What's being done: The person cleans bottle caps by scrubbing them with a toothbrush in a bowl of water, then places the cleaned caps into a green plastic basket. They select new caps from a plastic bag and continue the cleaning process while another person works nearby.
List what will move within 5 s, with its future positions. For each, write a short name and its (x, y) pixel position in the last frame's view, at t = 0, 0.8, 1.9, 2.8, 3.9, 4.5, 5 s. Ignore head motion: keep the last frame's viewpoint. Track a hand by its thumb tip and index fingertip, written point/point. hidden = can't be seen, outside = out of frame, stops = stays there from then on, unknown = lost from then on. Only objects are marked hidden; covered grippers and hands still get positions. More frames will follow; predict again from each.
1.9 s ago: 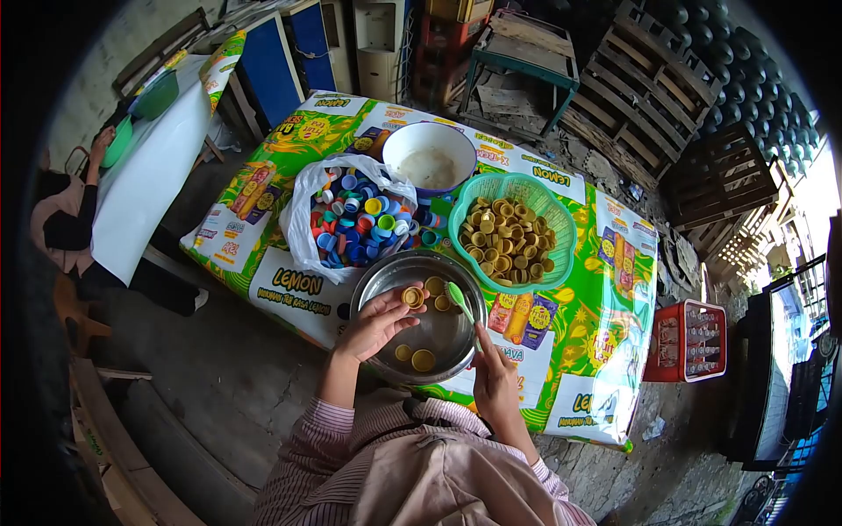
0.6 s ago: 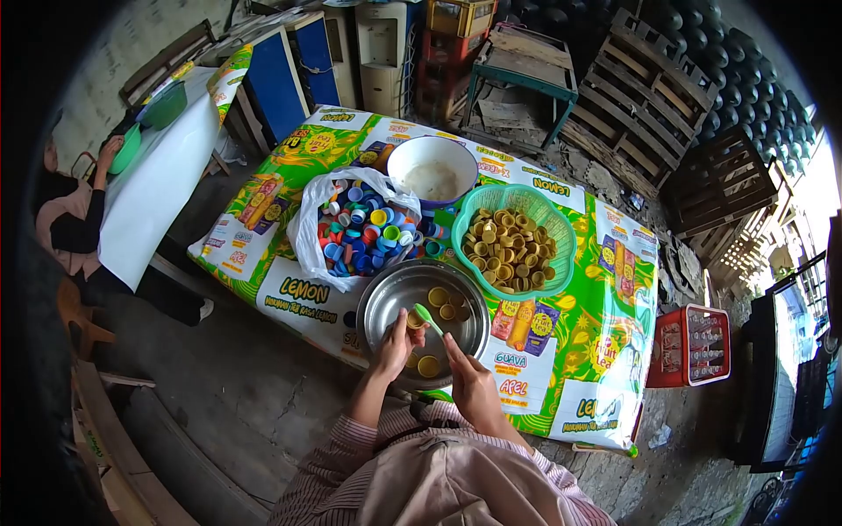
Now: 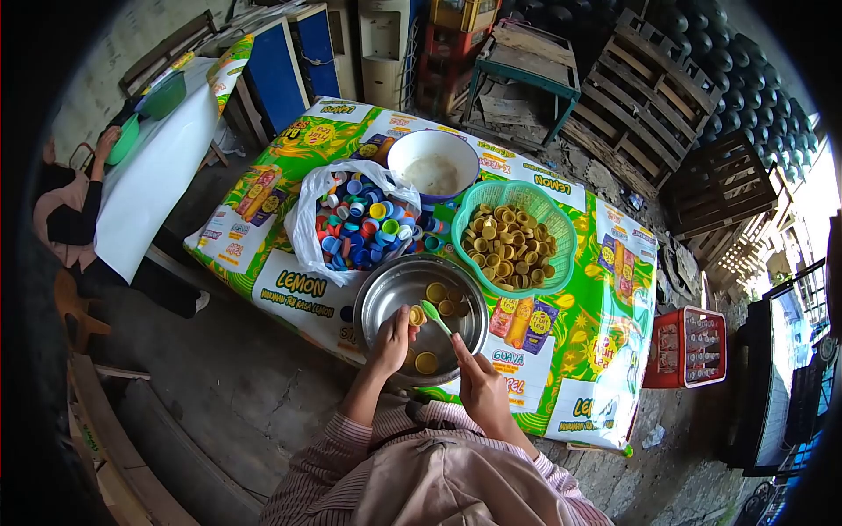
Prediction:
green and white toothbrush: (441, 323) (441, 324) (453, 316) (446, 326) (460, 346) (473, 344) (505, 369)
gold bottle cap: (416, 316) (420, 307) (425, 296) (411, 311) (423, 326) (429, 314) (441, 286)
left hand: (403, 306)/(420, 321) (416, 295)/(418, 310) (420, 288)/(423, 296) (417, 316)/(412, 306) (425, 337)/(429, 316) (414, 315)/(435, 299) (440, 301)/(427, 259)
right hand: (460, 368)/(456, 336) (463, 368)/(456, 336) (473, 363)/(468, 329) (470, 367)/(461, 339) (480, 387)/(478, 356) (478, 382)/(483, 353) (506, 383)/(518, 369)

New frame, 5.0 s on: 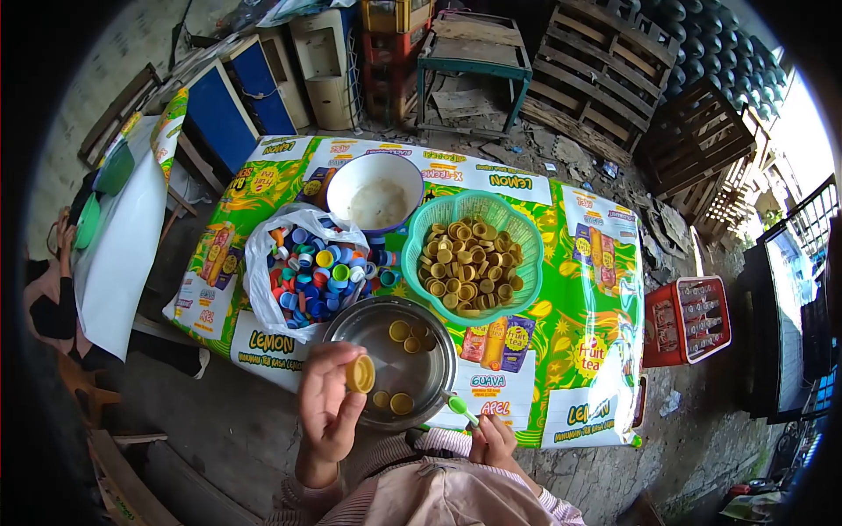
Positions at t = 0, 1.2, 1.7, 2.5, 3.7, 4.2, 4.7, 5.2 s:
green and white toothbrush: (468, 416) (462, 399) (462, 401) (426, 374) (403, 371) (390, 375) stops
gold bottle cap: (401, 404) (405, 400) (396, 372) (385, 363) (372, 363) (367, 362) stops
left hand: (357, 394)/(343, 345) (395, 409)/(407, 389) (394, 384)/(396, 364) (390, 379)/(384, 352) (380, 376)/(374, 349) (372, 374)/(370, 352) (374, 374)/(372, 350) (355, 352)/(375, 348)
right hand: (474, 425)/(478, 418) (468, 424)/(467, 406) (470, 429)/(468, 412) (447, 403)/(439, 377) (427, 401)/(416, 375) stops

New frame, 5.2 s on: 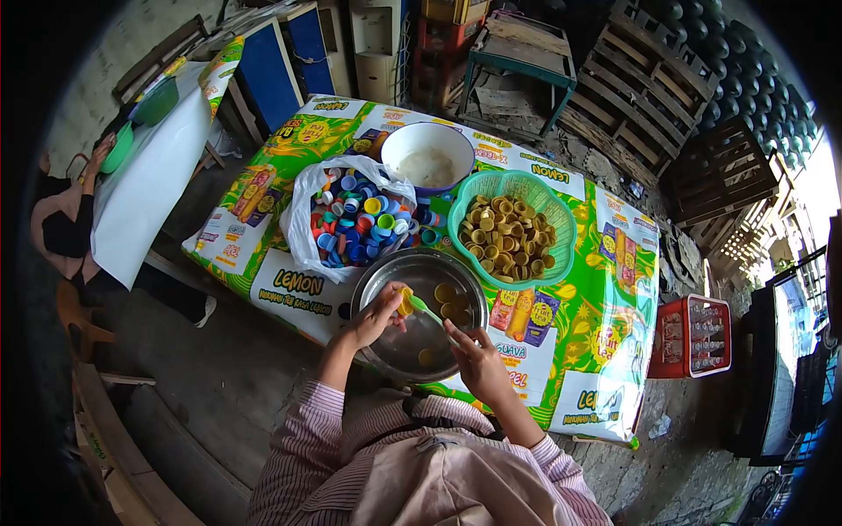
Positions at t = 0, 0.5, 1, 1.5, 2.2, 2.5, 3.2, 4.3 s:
green and white toothbrush: (432, 316) (423, 319) (430, 309) (433, 310) (434, 306) (430, 312) (459, 320) (464, 311)
gold bottle cap: (404, 301) (404, 295) (403, 301) (404, 306) (406, 298) (403, 297) (410, 313) (419, 310)
left hand: (395, 292)/(412, 295) (402, 272)/(405, 309) (412, 278)/(405, 316) (416, 292)/(405, 329) (412, 270)/(419, 310) (415, 274)/(404, 310) (413, 325)/(416, 299) (420, 321)/(422, 294)
right hand: (456, 351)/(448, 321) (454, 351)/(442, 322) (467, 339)/(450, 314) (469, 344)/(450, 317) (464, 347)/(450, 315) (465, 348)/(447, 321) (482, 354)/(473, 330) (488, 341)/(480, 315)

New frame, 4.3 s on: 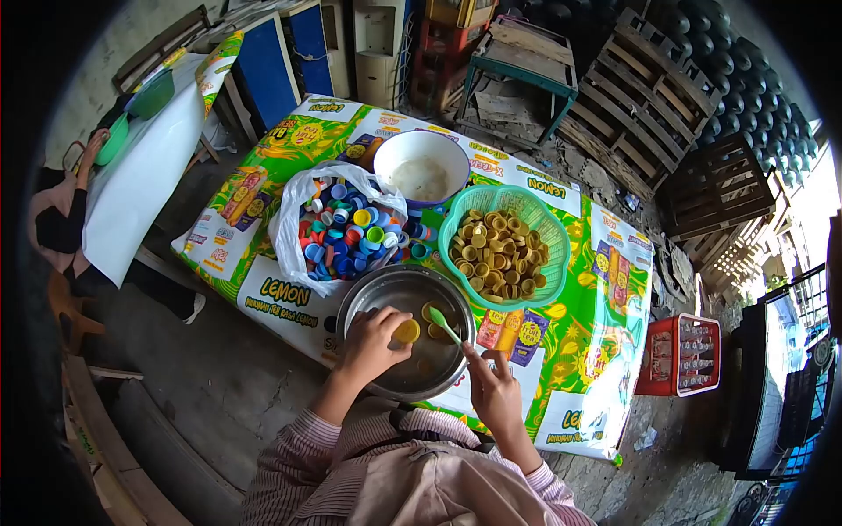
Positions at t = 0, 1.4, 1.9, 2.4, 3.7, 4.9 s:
green and white toothbrush: (451, 334) (472, 366) (483, 352) (470, 360) (429, 346) (424, 351)
gold bottle cap: (405, 330) (489, 237) hidden hidden hidden hidden
small gold bottle cap: (421, 368) (421, 368) (423, 359) (424, 350) (404, 333) (397, 334)
left hand: (406, 341)/(409, 314) (485, 270)/(477, 213) (424, 361)/(429, 344) (422, 362)/(429, 345) (404, 343)/(403, 324) (397, 339)/(397, 326)
right hand: (474, 365)/(467, 339) (480, 401)/(484, 378) (486, 388)/(492, 367) (476, 396)/(481, 372) (452, 380)/(449, 355) (444, 382)/(442, 359)

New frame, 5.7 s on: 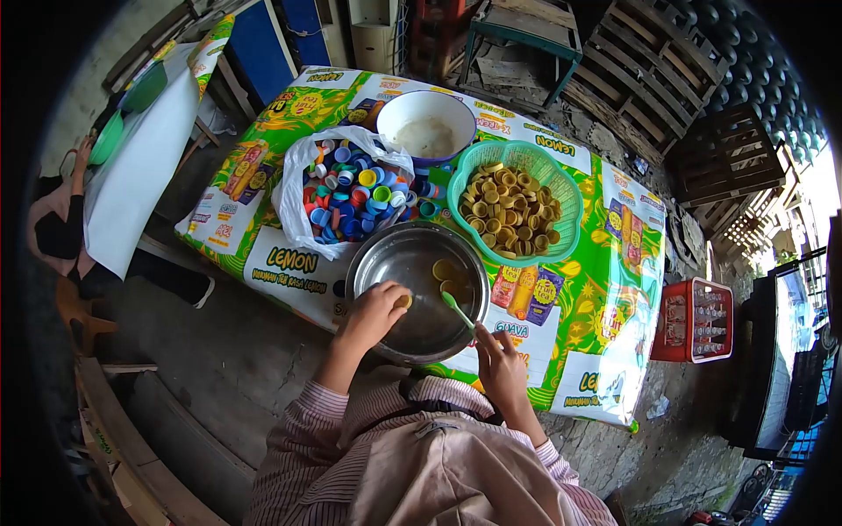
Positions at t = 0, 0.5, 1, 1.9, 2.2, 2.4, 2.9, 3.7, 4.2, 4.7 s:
green and white toothbrush: (462, 316) (463, 322) (464, 324) (444, 300) (440, 290) (442, 291) (441, 298) (459, 297) (457, 313) (469, 317)
small gold bottle cap: (403, 301) (413, 307) (423, 301) (417, 284) (418, 273) (416, 269) (416, 281) (411, 288) (415, 299) (426, 271)
left hand: (409, 307)/(413, 286) (413, 315)/(417, 296) (424, 313)/(426, 291) (412, 296)/(417, 268) (414, 283)/(421, 262) (411, 279)/(418, 259) (413, 292)/(418, 273) (411, 302)/(411, 281) (411, 310)/(416, 291) (430, 283)/(432, 265)
right hand: (483, 350)/(482, 325) (482, 357)/(478, 330) (482, 359)/(479, 332) (474, 348)/(461, 315) (458, 333)/(457, 299) (463, 335)/(460, 299) (463, 337)/(459, 306) (478, 342)/(472, 308) (485, 357)/(475, 323) (484, 362)/(490, 328)

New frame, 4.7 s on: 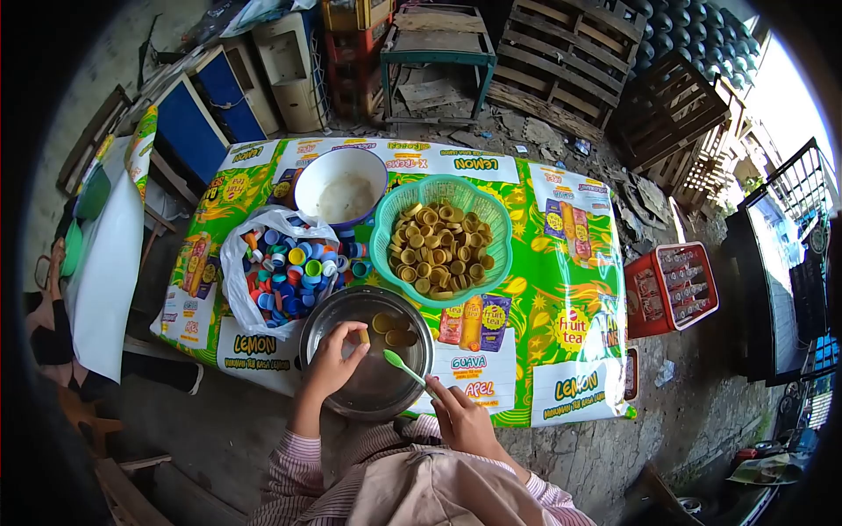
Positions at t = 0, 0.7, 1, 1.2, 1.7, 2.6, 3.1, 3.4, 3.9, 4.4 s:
green and white toothbrush: (408, 371) (441, 377) (453, 370) (445, 369) (433, 371) (390, 364) (379, 363) stops
small gold bottle cap: (360, 337) (394, 251) hidden hidden hidden hidden hidden hidden hidden hidden
small gold bottle cap: (395, 338) (395, 338) (388, 342) (388, 344) (387, 349) (370, 352) (359, 354) stops
left hand: (367, 347)/(364, 330) (398, 261)/(391, 239) (388, 350)/(391, 338) (389, 349)/(389, 342) (383, 354)/(377, 351) (358, 354)/(356, 355) (363, 367)/(321, 320) (363, 369)/(319, 326) (360, 367)/(322, 324) (364, 370)/(349, 344)
right hand: (435, 407)/(428, 378) (455, 413)/(457, 389) (461, 404)/(464, 381) (454, 402)/(456, 379) (446, 404)/(447, 380) (411, 393)/(406, 368) (409, 397)/(395, 372) (416, 402)/(390, 374) (419, 394)/(393, 368) (411, 395)/(393, 372)

